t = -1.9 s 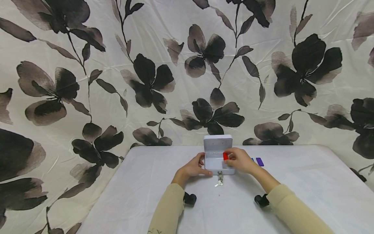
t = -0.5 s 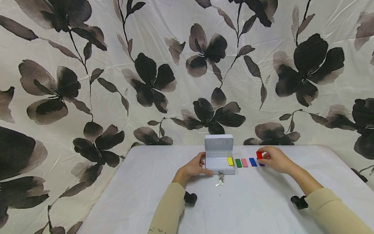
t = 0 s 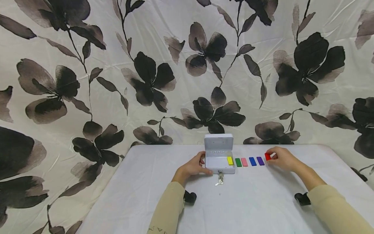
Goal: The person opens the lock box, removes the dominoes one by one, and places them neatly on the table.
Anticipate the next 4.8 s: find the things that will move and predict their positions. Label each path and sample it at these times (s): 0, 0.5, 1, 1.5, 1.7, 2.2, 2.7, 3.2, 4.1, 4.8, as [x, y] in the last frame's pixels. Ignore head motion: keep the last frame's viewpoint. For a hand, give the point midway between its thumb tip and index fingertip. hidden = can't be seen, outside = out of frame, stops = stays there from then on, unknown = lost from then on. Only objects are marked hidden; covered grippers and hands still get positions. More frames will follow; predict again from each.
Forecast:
right hand: [260, 158] [260, 160] [259, 160] [259, 160] [260, 160] [262, 159] [251, 159] [238, 159] [222, 158] [222, 161]

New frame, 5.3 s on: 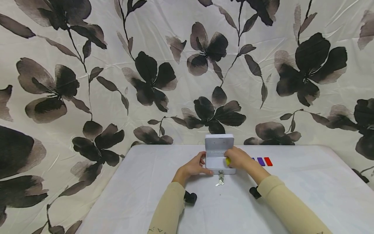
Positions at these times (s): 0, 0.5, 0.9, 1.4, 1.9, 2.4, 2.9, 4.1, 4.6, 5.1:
yellow domino: [228, 161] [224, 161] [219, 162] [217, 162] [217, 160] [217, 159] [216, 160] [238, 155] [264, 155] [275, 158]
right hand: [222, 163] [217, 163] [214, 163] [212, 161] [210, 162] [210, 162] [209, 161] [231, 156] [255, 157] [267, 159]

